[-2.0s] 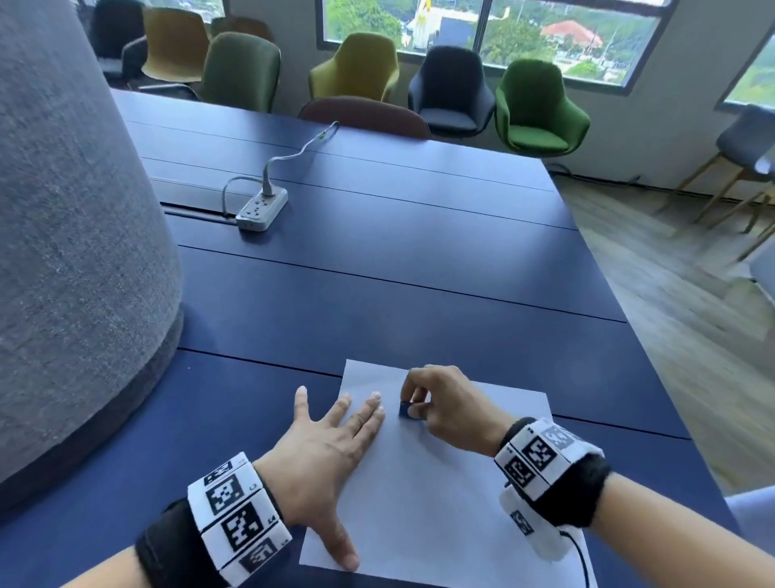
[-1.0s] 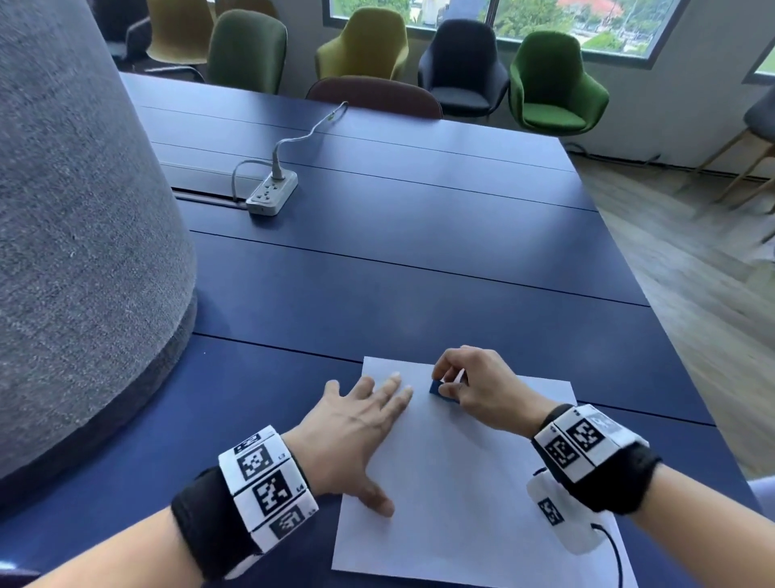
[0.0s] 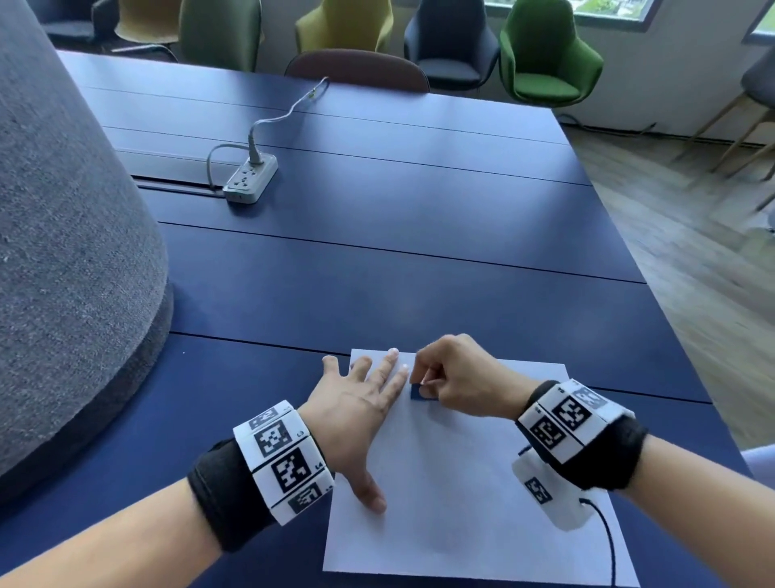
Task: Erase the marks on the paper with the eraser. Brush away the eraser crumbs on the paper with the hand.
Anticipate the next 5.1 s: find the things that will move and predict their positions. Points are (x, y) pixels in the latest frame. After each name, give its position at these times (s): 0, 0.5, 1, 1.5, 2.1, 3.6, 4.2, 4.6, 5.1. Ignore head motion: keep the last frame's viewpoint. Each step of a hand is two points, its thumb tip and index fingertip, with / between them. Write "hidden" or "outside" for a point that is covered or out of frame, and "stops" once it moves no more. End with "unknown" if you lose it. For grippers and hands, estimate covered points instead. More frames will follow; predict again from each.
small blue eraser: (418, 392) (414, 392) (415, 382) (418, 418) (423, 421) (550, 517) (555, 522) stops
left hand: (376, 506)/(405, 360) (379, 506)/(401, 358) (377, 505)/(401, 357) (379, 505)/(402, 359) (379, 501)/(402, 357) (409, 503)/(407, 390) (413, 505)/(379, 446) (443, 537)/(408, 455) (374, 513)/(326, 456)
right hand: (427, 386)/(418, 392) (427, 389)/(414, 391) (426, 378)/(414, 380) (431, 410)/(416, 415) (436, 413)/(418, 416) (551, 530)/(541, 527) (548, 533)/(547, 540) (550, 540)/(548, 541) (547, 542)/(548, 546)

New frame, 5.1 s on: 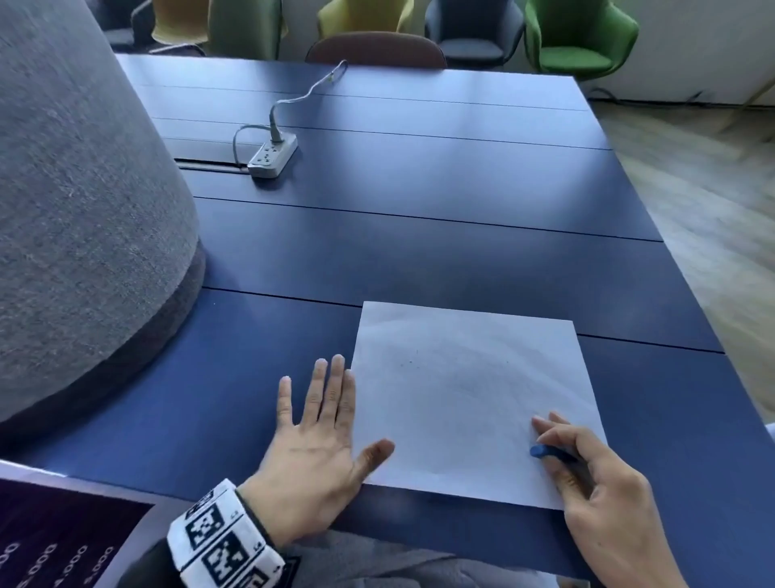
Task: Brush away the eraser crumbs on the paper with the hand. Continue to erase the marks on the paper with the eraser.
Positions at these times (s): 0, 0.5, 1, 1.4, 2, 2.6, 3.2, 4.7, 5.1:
small blue eraser: (544, 451) (537, 461) (536, 463) (537, 462) (537, 462) (538, 460) (507, 348) (438, 330) (437, 346)
left hand: (379, 440)/(338, 395) (448, 399)/(417, 322) (457, 391)/(438, 324) (466, 453)/(459, 374) (421, 389)/(403, 325) (412, 373)/(381, 310) (413, 381)/(421, 314) (414, 381)/(429, 307) (415, 381)/(430, 306)
right hand: (540, 468)/(537, 463) (532, 479)/(525, 470) (529, 486)/(525, 470) (530, 488)/(524, 470) (530, 483)/(525, 469) (530, 481)/(525, 467) (506, 356)/(503, 355) (446, 330)/(436, 328) (444, 342)/(433, 342)

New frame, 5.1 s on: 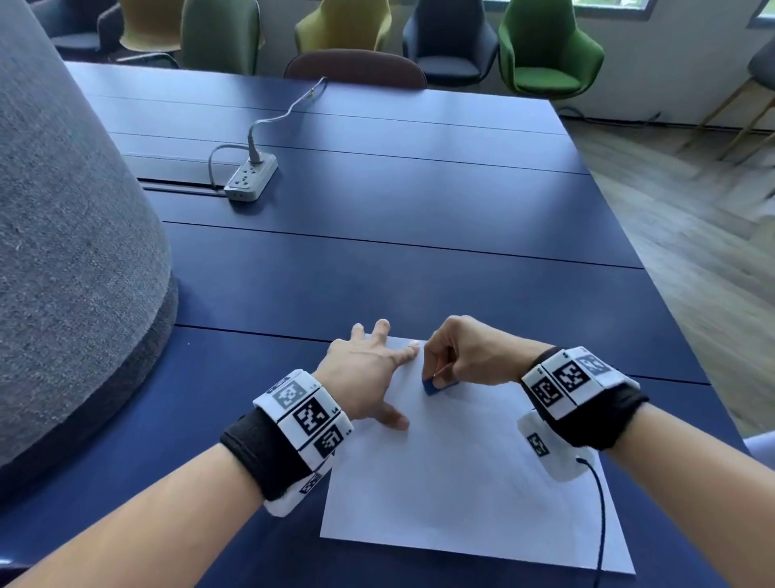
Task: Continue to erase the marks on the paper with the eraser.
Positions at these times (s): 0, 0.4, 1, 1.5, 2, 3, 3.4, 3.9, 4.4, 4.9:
small blue eraser: (431, 386) (431, 358) (431, 361) (432, 379) (437, 364) (442, 375) (443, 394) (436, 385) (435, 414) (446, 402)
right hand: (438, 381)/(427, 382) (438, 361)/(427, 361) (441, 360)/(431, 362) (437, 379)/(428, 379) (446, 363)/(436, 367) (453, 374)/(441, 376) (455, 389)/(442, 395) (446, 384)/(434, 388) (447, 410)/(432, 412) (458, 400)/(445, 403)

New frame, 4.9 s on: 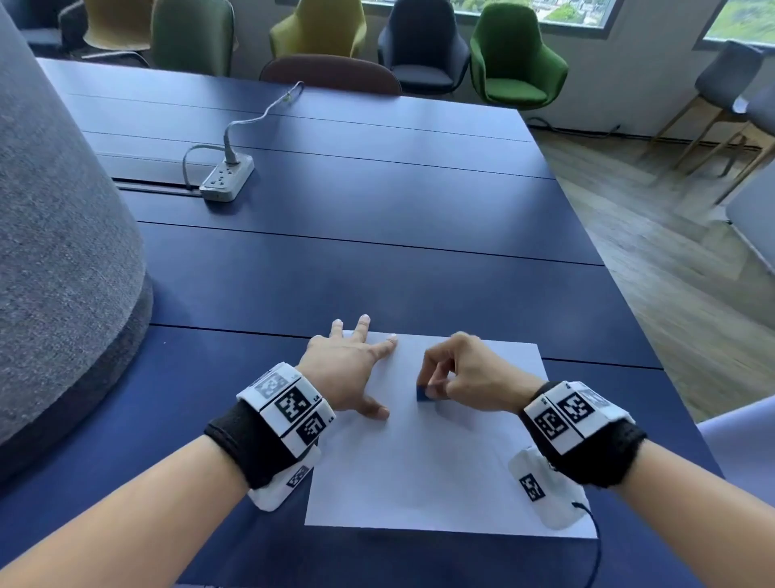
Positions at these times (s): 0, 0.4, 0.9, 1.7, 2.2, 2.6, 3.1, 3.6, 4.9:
small blue eraser: (424, 393) (427, 418) (428, 402) (422, 363) (426, 347) (423, 352) (427, 370) (419, 357) (433, 399)
right hand: (436, 390)/(423, 393) (437, 413)/(424, 416) (438, 397)/(426, 401) (431, 363)/(424, 364) (434, 347)/(427, 347) (431, 351)/(423, 352) (440, 368)/(428, 370) (428, 356)/(422, 357) (441, 392)/(430, 396)

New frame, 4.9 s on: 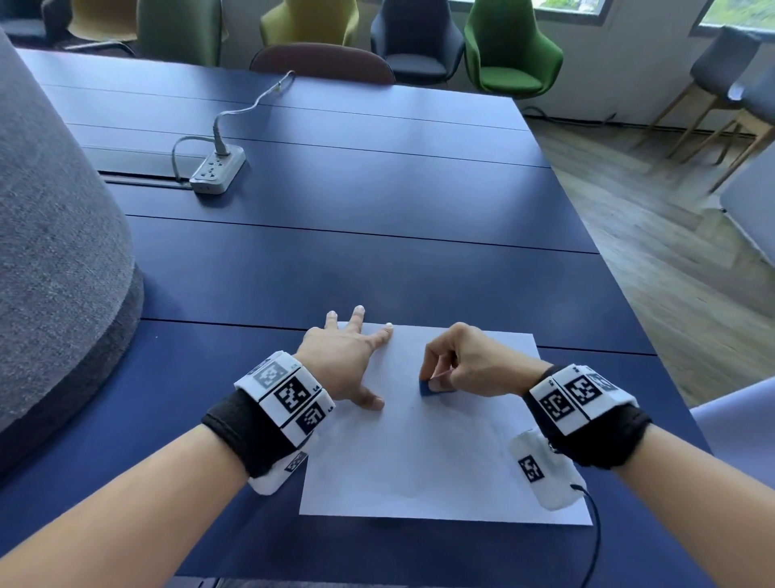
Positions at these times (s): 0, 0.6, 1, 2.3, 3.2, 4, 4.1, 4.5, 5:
small blue eraser: (427, 388) (421, 375) (419, 412) (430, 467) (425, 419) (424, 401) (425, 399) (430, 433) (421, 440)
left hand: (382, 405)/(392, 322) (381, 401)/(396, 326) (373, 467)/(411, 349) (378, 462)/(408, 344) stops
right hand: (436, 381)/(425, 385) (429, 371)/(422, 374) (427, 408)/(416, 410) (440, 459)/(424, 462) (436, 414)/(421, 418) (436, 402)/(424, 405) (436, 399)/(424, 401) (446, 428)/(429, 431) (433, 435)/(416, 440)

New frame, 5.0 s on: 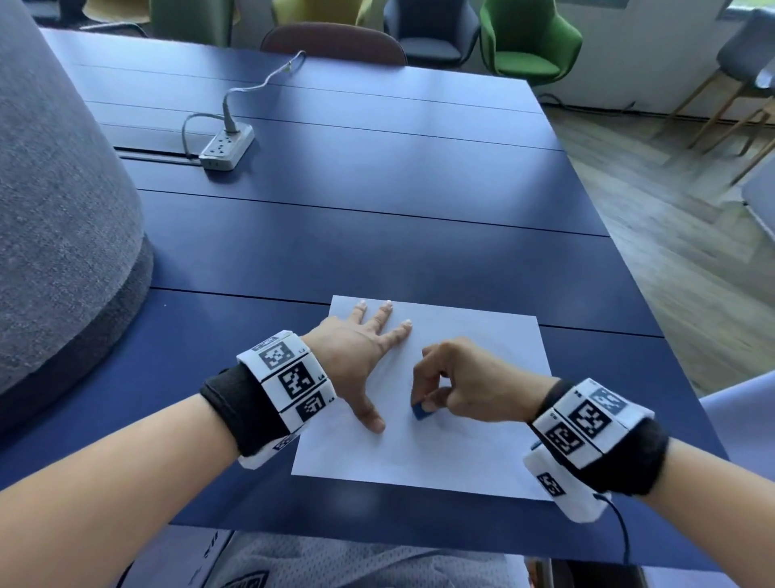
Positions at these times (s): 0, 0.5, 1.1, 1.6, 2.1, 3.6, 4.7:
small blue eraser: (421, 410) (440, 430) (424, 349) (424, 330) (434, 318) (421, 344) (447, 397)
right hand: (433, 406)/(416, 410) (450, 425)/(434, 426) (434, 345)/(421, 347) (428, 328)/(424, 328) (435, 315)/(431, 315) (432, 343)/(419, 342) (456, 392)/(445, 395)

